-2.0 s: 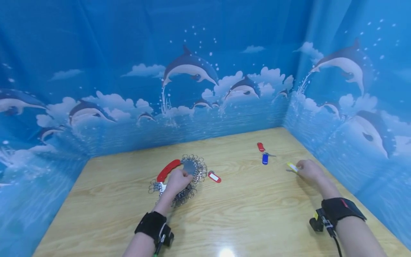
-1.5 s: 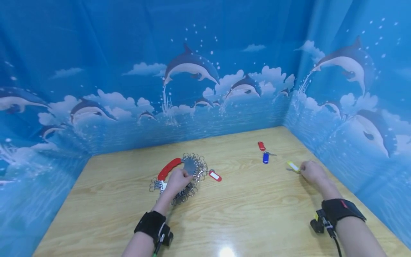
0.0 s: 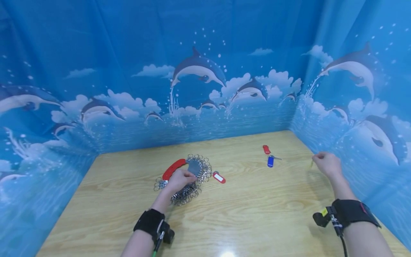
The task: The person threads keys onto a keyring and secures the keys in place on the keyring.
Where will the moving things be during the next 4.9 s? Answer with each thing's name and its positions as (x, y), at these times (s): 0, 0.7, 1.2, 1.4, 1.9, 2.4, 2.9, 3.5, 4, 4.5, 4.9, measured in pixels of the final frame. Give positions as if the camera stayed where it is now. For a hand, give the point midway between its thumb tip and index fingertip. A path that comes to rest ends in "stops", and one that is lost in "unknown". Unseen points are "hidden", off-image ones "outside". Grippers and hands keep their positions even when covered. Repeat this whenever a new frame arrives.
key with yellow tag: (312, 163) (298, 163) (286, 162) (284, 162) (283, 163) (279, 162) (269, 164) (263, 164) (252, 164) (248, 165) (239, 167)
right hand: (314, 157) (299, 154) (288, 154) (286, 154) (284, 155) (281, 155) (271, 156) (265, 157) (254, 158) (248, 159) (239, 162)

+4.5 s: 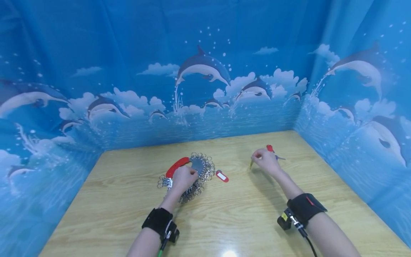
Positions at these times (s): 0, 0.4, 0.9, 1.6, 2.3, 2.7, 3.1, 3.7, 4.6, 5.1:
key with yellow tag: (251, 164) (242, 167) (238, 169) (228, 171) (214, 175) (210, 177) (209, 175) (207, 176) (214, 169) (209, 176)
right hand: (252, 158) (242, 161) (237, 162) (227, 166) (213, 169) (209, 171) (207, 169) (205, 170) (212, 164) (205, 170)

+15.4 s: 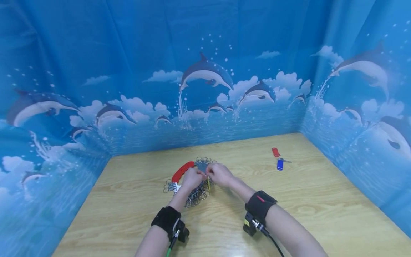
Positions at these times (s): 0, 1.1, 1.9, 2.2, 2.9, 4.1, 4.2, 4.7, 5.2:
left hand: (204, 180) (206, 177) (206, 178) (205, 176) (205, 176) (199, 177) (199, 177) (203, 190) (202, 198)
right hand: (206, 175) (207, 175) (209, 174) (208, 173) (207, 173) (209, 173) (209, 172) (211, 173) (216, 177)

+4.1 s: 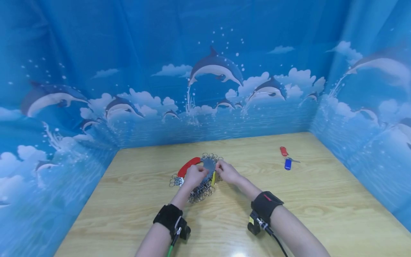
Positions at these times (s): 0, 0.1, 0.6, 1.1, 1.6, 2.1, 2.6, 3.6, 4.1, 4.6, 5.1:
key with yellow tag: (214, 178) (214, 178) (217, 181) (220, 182) (220, 187) stops
left hand: (205, 174) (205, 174) (209, 187) (208, 195) (204, 192) (204, 189) (205, 187) (207, 186) (207, 182) (206, 183) (201, 181)
right hand: (215, 170) (216, 169) (217, 170) (222, 174) (224, 178) (233, 172) (276, 146) (287, 160) (287, 159) (289, 156) (292, 154)

